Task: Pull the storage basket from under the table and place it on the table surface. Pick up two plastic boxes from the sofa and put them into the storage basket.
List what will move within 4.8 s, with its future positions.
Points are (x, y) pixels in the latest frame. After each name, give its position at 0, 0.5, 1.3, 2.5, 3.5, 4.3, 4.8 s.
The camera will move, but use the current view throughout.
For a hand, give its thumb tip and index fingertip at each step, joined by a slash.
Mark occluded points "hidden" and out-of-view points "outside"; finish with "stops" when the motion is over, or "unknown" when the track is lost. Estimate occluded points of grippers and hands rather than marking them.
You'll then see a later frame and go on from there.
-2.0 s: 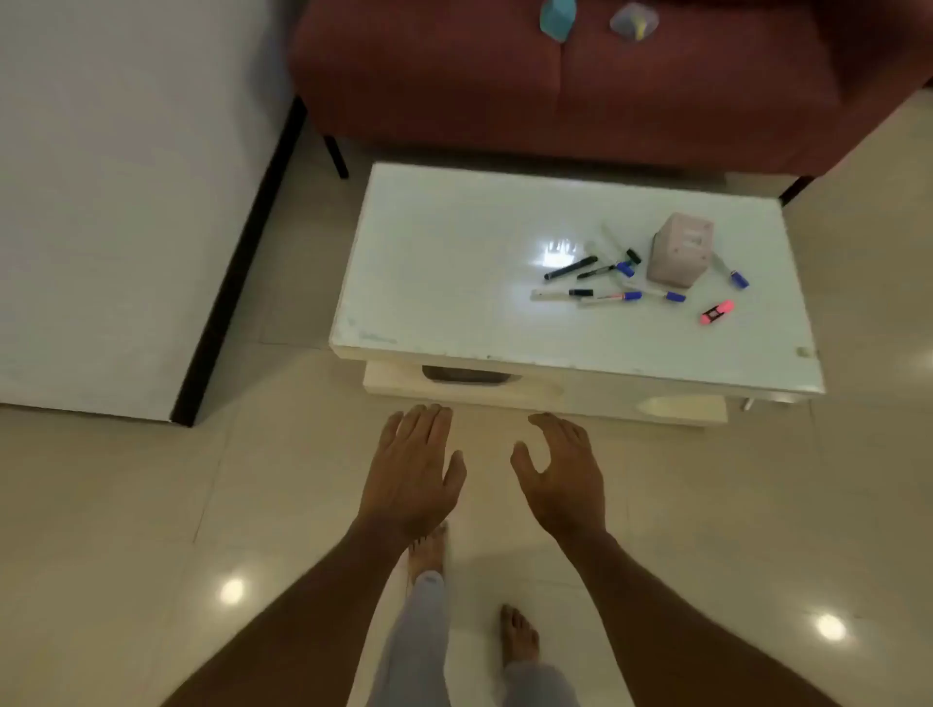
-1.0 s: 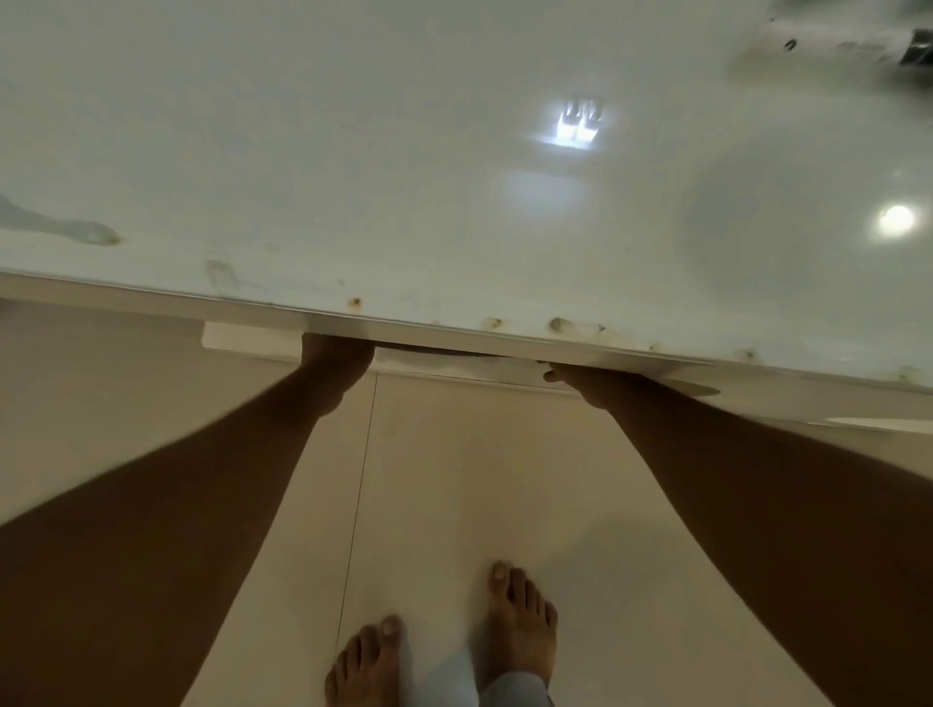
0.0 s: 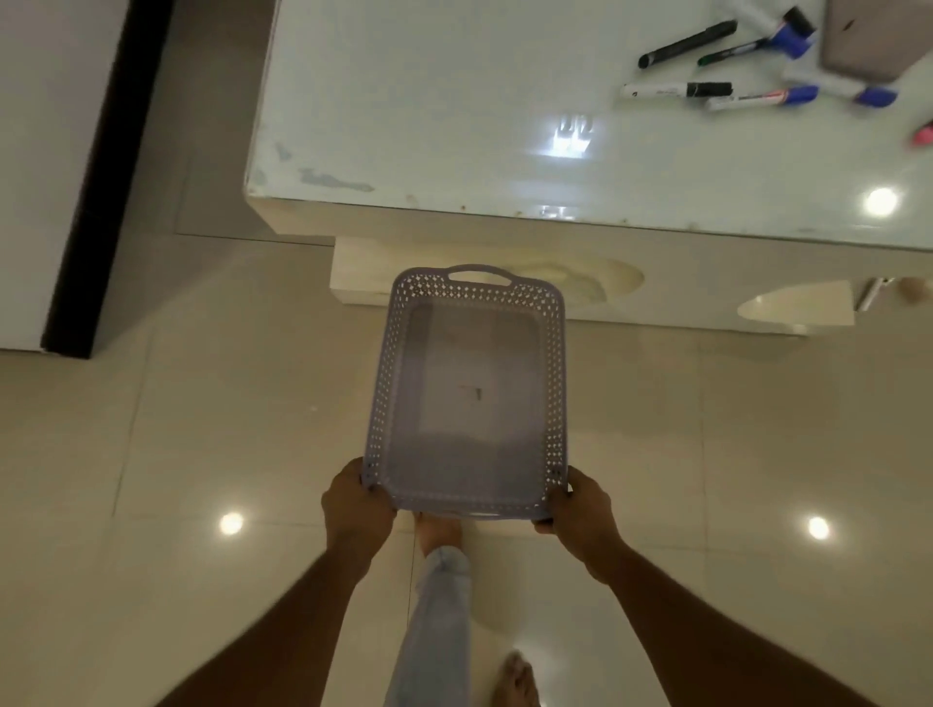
gray perforated storage basket: (469, 394) (579, 391) (492, 11) (526, 19) stops
left hand: (372, 491)/(383, 476) (420, 590)/(443, 559) (384, 68)/(392, 58) outside outside outside outside
right hand: (552, 485)/(543, 479) (742, 579)/(710, 544) (599, 73)/(583, 78) outside outside outside outside

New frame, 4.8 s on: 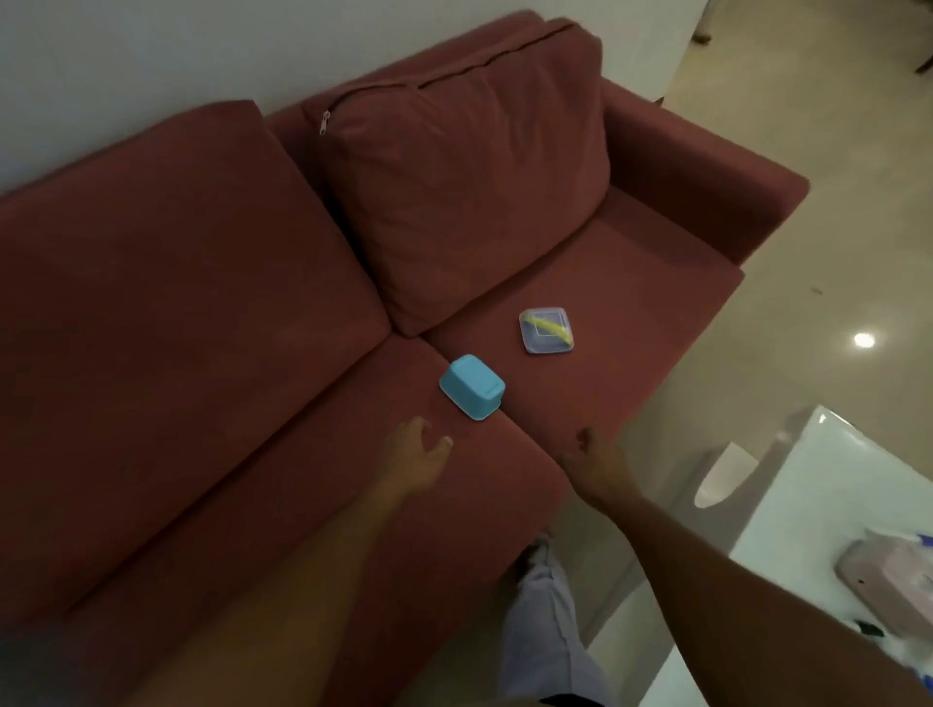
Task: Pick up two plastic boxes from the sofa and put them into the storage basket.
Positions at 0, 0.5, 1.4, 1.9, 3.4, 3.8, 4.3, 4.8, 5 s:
teal box with white lid: (472, 386) (471, 385) (491, 417) (487, 433) outside outside outside outside outside
clear box with yellow handle: (547, 331) (547, 331) (553, 346) (547, 379) outside outside outside outside outside
left hand: (448, 436)/(429, 424) (482, 372)/(467, 373) (501, 403)/(508, 391) (495, 397)/(467, 412) outside outside outside outside outside
right hand: (560, 453)/(576, 441) (570, 343)/(582, 334) (551, 341)/(559, 347) (546, 362)/(555, 369) outside outside outside outside outside

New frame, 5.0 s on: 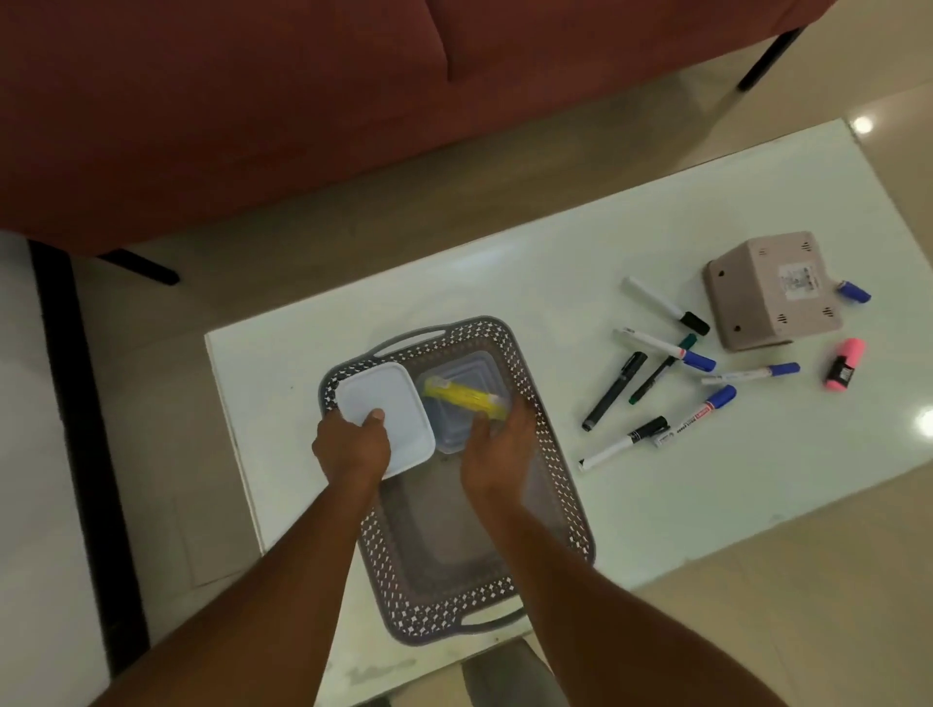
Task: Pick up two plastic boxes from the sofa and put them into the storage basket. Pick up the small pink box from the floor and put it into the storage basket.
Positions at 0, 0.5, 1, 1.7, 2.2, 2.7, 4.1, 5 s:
small pink box: hidden hidden hidden (874, 330) (874, 330) (874, 330) outside outside
left hand: (374, 405)/(341, 414) (378, 416)/(337, 402) (513, 634)/(492, 574) outside outside outside outside outside
right hand: (481, 414)/(512, 398) (463, 435)/(464, 439) (592, 601)/(583, 573) outside outside outside outside outside

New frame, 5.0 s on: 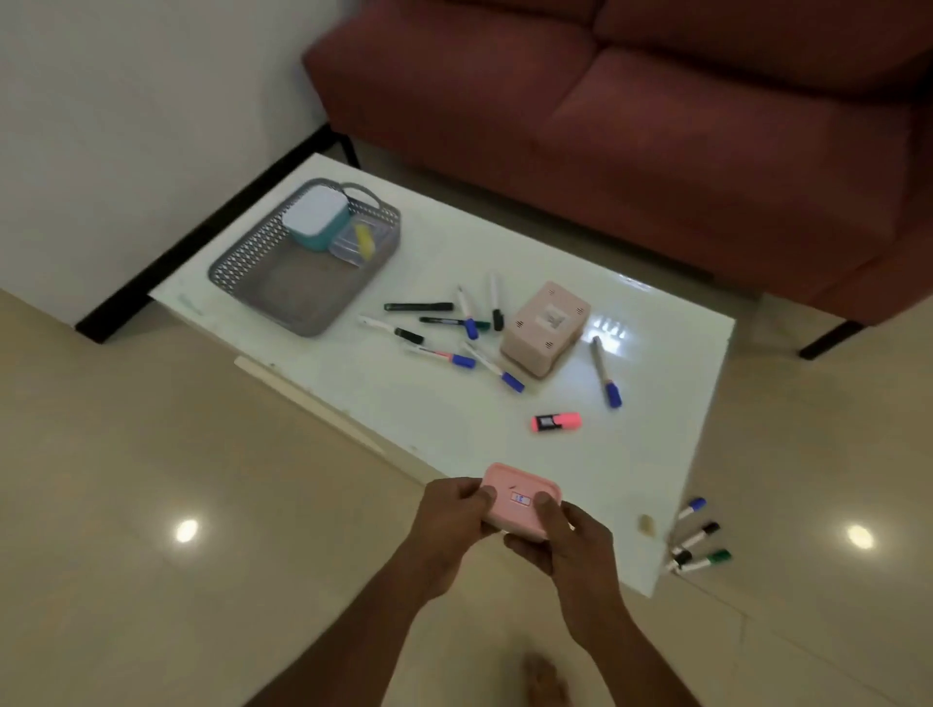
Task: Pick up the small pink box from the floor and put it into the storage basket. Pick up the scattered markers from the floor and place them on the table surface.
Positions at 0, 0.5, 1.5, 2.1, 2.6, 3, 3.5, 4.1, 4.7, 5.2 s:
small pink box: (519, 500) (368, 299) (287, 246) stops
bunch of four whiteboard markers: (694, 541) (694, 541) (694, 541) (694, 541) (694, 541) (694, 541) (694, 541) (696, 543) (699, 525) (765, 529)
left hand: (489, 492)/(507, 492) (354, 296)/(365, 296) (277, 260)/(286, 250) (413, 329)/(418, 330) (672, 596)/(677, 587) (723, 600)/(729, 596) (708, 579)/(702, 574) (668, 566)/(664, 561) (679, 518)/(675, 505) (772, 535)/(751, 542)
right hand: (539, 500)/(526, 509) (378, 287)/(375, 289) (288, 256)/(296, 258) (426, 331)/(430, 316) (739, 675)/(748, 647) (771, 640)/(774, 630) (752, 583)/(749, 578) (711, 562)/(716, 566) (705, 528)/(709, 533) (761, 533)/(755, 527)

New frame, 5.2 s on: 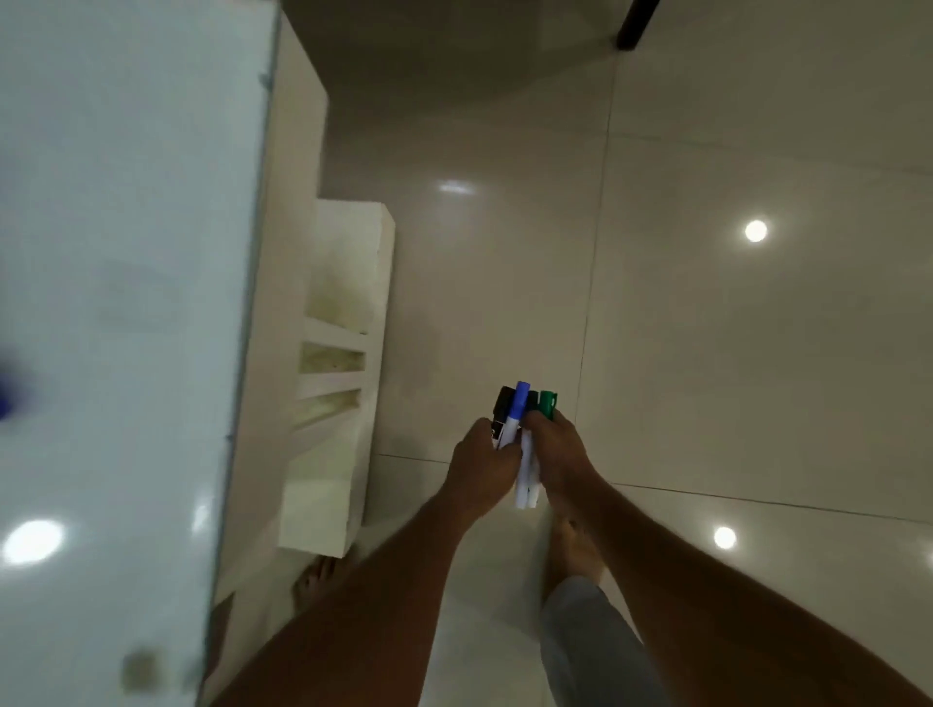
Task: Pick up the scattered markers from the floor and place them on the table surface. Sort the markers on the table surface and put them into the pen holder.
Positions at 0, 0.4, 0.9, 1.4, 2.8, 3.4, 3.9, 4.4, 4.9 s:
bunch of four whiteboard markers: (522, 430) (317, 376) outside outside outside stops
left hand: (531, 437)/(517, 444) (320, 400)/(331, 407) outside outside outside outside outside outside outside
right hand: (529, 425)/(515, 423) (344, 365)/(304, 345) outside outside outside outside outside outside outside

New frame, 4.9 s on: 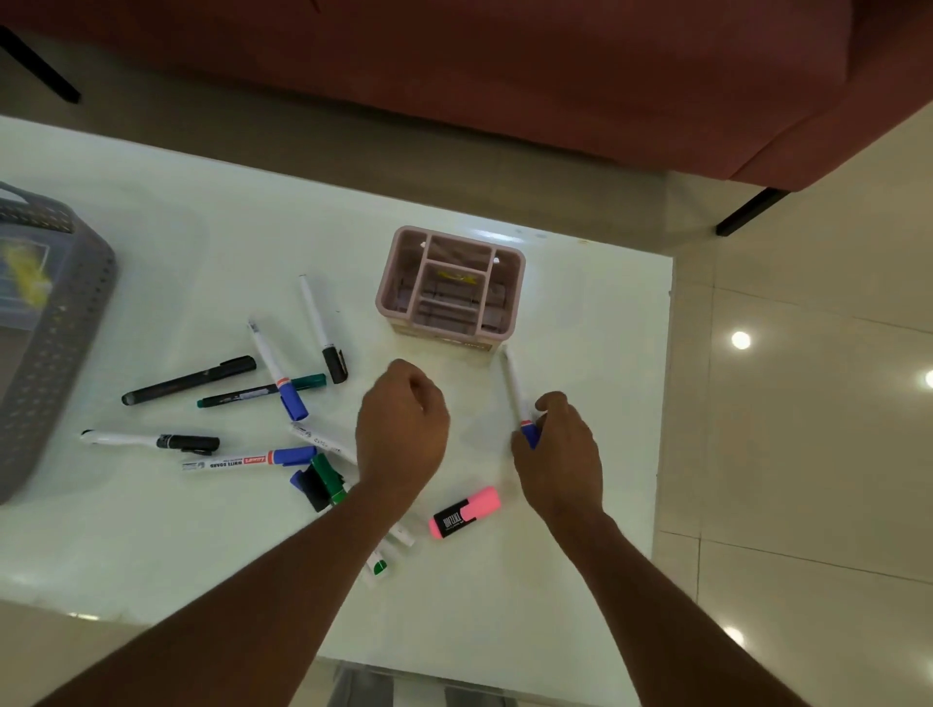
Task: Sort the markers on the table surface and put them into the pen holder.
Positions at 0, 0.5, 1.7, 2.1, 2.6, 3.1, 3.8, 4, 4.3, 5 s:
white marker with blue cap: (519, 398) (587, 251) (506, 246) (500, 244) (500, 244) (500, 244) (500, 244) (500, 244) (500, 244) (502, 225)
white marker with blue cap: (277, 372) (277, 372) (277, 372) (258, 353) (259, 359) (402, 258) (492, 290) (494, 289) (497, 277) (501, 261)
white marker with black cap: (322, 329) (322, 329) (322, 329) (312, 323) (357, 346) (518, 238) (518, 255) stops
left hand: (423, 376)/(426, 384) (421, 344)/(429, 330) (283, 372)/(264, 362) (314, 386)/(308, 375) (298, 377)/(302, 356) (420, 267)/(404, 232) (501, 296)/(488, 265) (497, 297)/(486, 268) (491, 308)/(481, 275) (490, 262)/(489, 245)
right hand: (519, 433)/(535, 409) (587, 213)/(605, 193) (510, 266)/(535, 255) (331, 386)/(305, 348) (364, 380)/(349, 357) (575, 205)/(556, 182) (529, 247)/(524, 224) (525, 236)/(514, 217) (533, 268)/(538, 211) (527, 278)/(520, 242)

